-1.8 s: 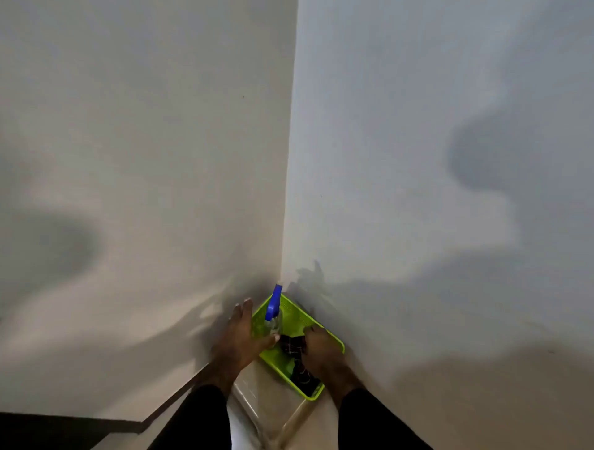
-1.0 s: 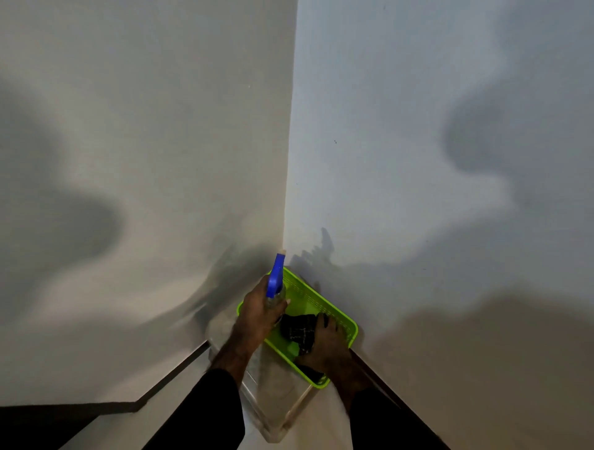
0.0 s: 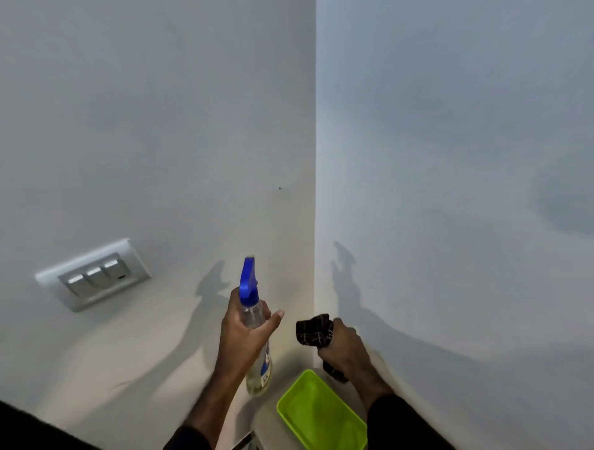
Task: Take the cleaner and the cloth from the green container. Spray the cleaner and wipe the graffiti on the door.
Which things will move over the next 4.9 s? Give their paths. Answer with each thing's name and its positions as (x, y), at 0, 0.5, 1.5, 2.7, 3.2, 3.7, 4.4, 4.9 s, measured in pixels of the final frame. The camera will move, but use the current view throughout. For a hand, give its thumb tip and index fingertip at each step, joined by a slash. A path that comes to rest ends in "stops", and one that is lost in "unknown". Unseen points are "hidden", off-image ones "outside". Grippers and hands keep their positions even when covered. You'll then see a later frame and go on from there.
clear spray bottle with blue nozzle: (255, 339) (9, 321) hidden hidden hidden hidden hidden hidden
dark plaid cloth: (317, 337) (234, 149) hidden hidden hidden hidden hidden hidden
left hand: (279, 309)/(262, 287) (92, 210)/(14, 128) unknown
right hand: (323, 341)/(329, 329) (243, 106)/(233, 137) unknown

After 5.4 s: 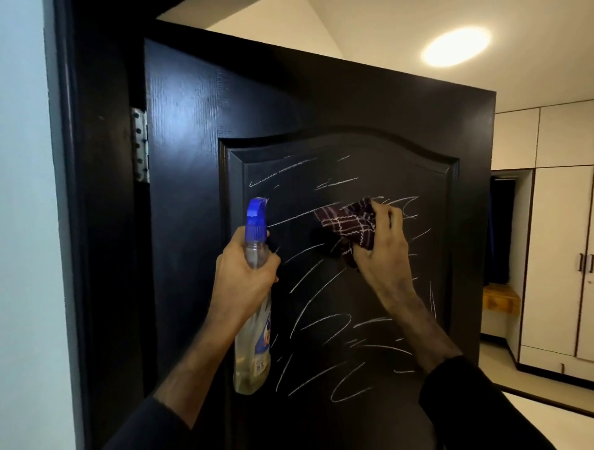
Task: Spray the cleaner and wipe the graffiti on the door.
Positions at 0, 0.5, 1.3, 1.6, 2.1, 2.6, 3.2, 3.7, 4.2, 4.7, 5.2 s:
clear spray bottle with blue nozzle: (254, 311) (241, 298) (252, 293) (251, 292) (237, 293) (227, 293) (219, 294) (222, 291) (222, 289) (228, 289) (237, 285)
dark plaid cloth: (350, 225) (341, 219) (341, 222) (328, 221) (270, 196) (265, 198) (261, 195) (289, 166) (296, 158) (325, 158) (306, 146)
left hand: (276, 255)/(269, 237) (256, 238)/(253, 221) (265, 234)/(261, 217) (263, 231)/(259, 215) (249, 228)/(243, 209) (240, 227)/(232, 208) (235, 228)/(227, 208) (239, 225)/(231, 205) (237, 225)/(228, 205) (242, 226)/(235, 207) (251, 225)/(246, 206)
right hand: (346, 242)/(369, 203) (340, 235)/(360, 197) (339, 238)/(359, 200) (328, 239)/(347, 196) (263, 218)/(283, 164) (247, 207)/(278, 165) (251, 216)/(261, 189) (286, 182)/(293, 164) (292, 173)/(298, 156) (316, 170)/(323, 154) (300, 160)/(306, 145)

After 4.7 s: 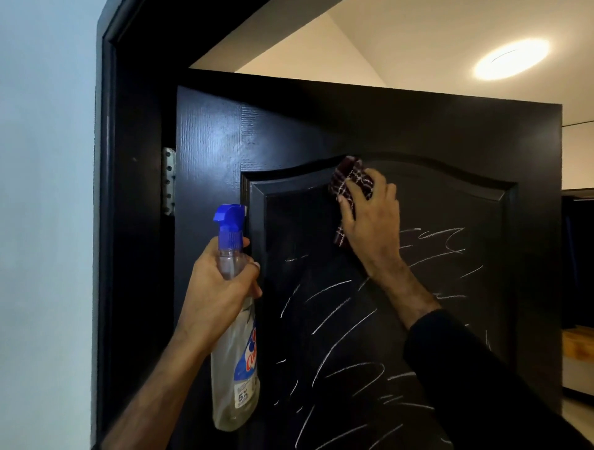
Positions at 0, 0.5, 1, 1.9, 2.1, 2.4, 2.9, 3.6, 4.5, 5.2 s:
clear spray bottle with blue nozzle: (235, 332) (245, 329) (254, 323) (254, 333) (258, 334) (255, 338) (258, 338) (251, 350) (239, 374) (252, 403)
dark plaid cloth: (350, 187) (329, 176) (330, 179) (289, 270) (338, 216) (396, 182) (328, 223) (310, 250) (317, 249) (337, 247)
left hand: (254, 263)/(247, 243) (264, 262)/(258, 242) (273, 259)/(268, 240) (272, 268)/(266, 247) (277, 269)/(270, 248) (274, 272)/(267, 251) (277, 270)/(270, 249) (268, 281)/(263, 261) (258, 303)/(251, 283) (275, 340)/(272, 333)
right hand: (340, 201)/(348, 183) (322, 191)/(329, 175) (324, 194)/(329, 179) (290, 290)/(285, 271) (338, 229)/(341, 212) (387, 195)/(397, 180) (328, 239)/(330, 220) (313, 265)/(312, 245) (319, 266)/(318, 247) (340, 262)/(343, 244)

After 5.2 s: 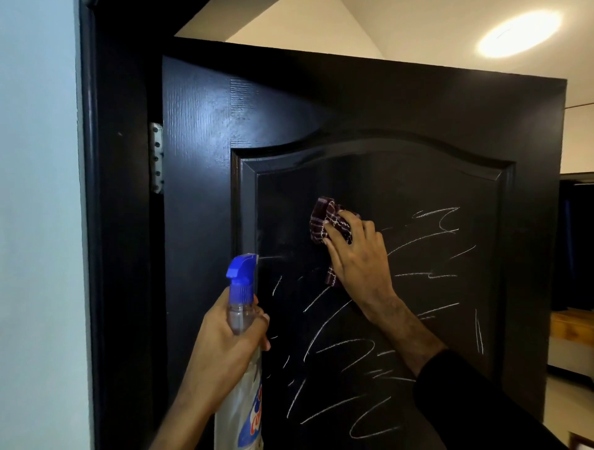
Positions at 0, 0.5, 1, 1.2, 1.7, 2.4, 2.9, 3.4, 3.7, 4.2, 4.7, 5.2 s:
clear spray bottle with blue nozzle: (241, 373) (238, 402) (233, 421) (228, 428) (222, 446) (215, 442) (226, 429) (242, 418) (250, 409) (284, 390) (316, 374) (359, 337)
dark plaid cloth: (329, 225) (327, 232) (289, 288) (272, 345) (269, 327) (272, 355) (341, 246) (321, 305) (369, 260) (400, 255) (400, 281) (402, 285)
left hand: (264, 314)/(261, 307) (261, 356)/(258, 335) (254, 367)/(251, 352) (250, 373)/(246, 348) (245, 387)/(238, 360) (238, 382)/(232, 356) (248, 375)/(242, 349) (265, 365)/(260, 341) (273, 360)/(268, 336) (305, 353)/(304, 329) (336, 335)/(336, 313) (382, 286)/(377, 260)
right hand: (332, 241)/(335, 223) (328, 247)/(332, 229) (293, 314)/(289, 291) (286, 372)/(270, 354) (286, 341)/(273, 325) (293, 386)/(274, 363) (338, 262)/(338, 243) (341, 318)/(325, 300) (368, 279)/(368, 259) (396, 272)/(398, 253) (402, 296)/(403, 277) (401, 302)/(401, 284)

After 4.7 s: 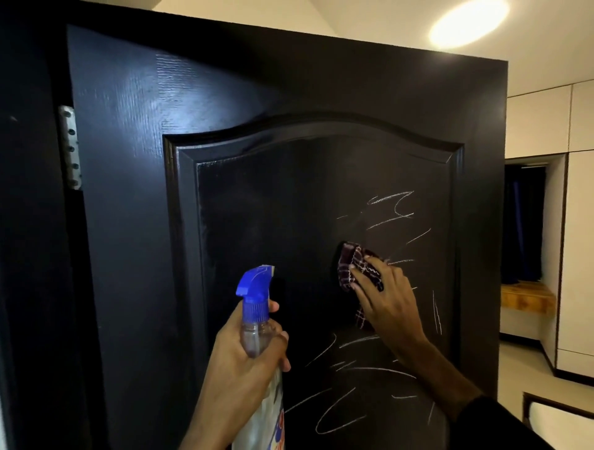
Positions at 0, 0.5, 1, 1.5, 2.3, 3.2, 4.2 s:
clear spray bottle with blue nozzle: (261, 380) (307, 334) (341, 315) (331, 308) (332, 307) (322, 309) (322, 319)
dark plaid cloth: (357, 269) (360, 273) (364, 269) (388, 214) (417, 180) (396, 226) (404, 254)
left hand: (285, 334)/(283, 310) (330, 277)/(326, 249) (359, 257)/(357, 238) (355, 254)/(350, 230) (355, 253)/(351, 230) (347, 257)/(343, 231) (346, 269)/(342, 243)
right hand: (360, 285)/(361, 265) (359, 291)/(358, 272) (358, 293)/(359, 274) (388, 224)/(392, 209) (410, 189)/(418, 177) (398, 236)/(402, 220) (401, 270)/(404, 254)

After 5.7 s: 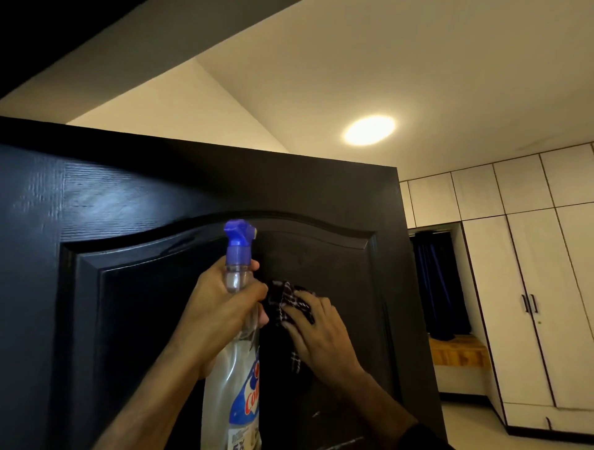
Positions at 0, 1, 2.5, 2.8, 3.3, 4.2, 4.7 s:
clear spray bottle with blue nozzle: (234, 353) (240, 357) outside outside outside outside outside
dark plaid cloth: (291, 308) (377, 253) (204, 400) (272, 326) (241, 396) outside outside
left hand: (264, 286)/(259, 264) (271, 304)/(270, 281) (168, 419)/(171, 388) outside/(142, 435) outside outside outside
right hand: (289, 324)/(288, 307) (372, 251)/(377, 245) (210, 425)/(201, 407) (270, 340)/(277, 322) (237, 414)/(245, 389) outside outside

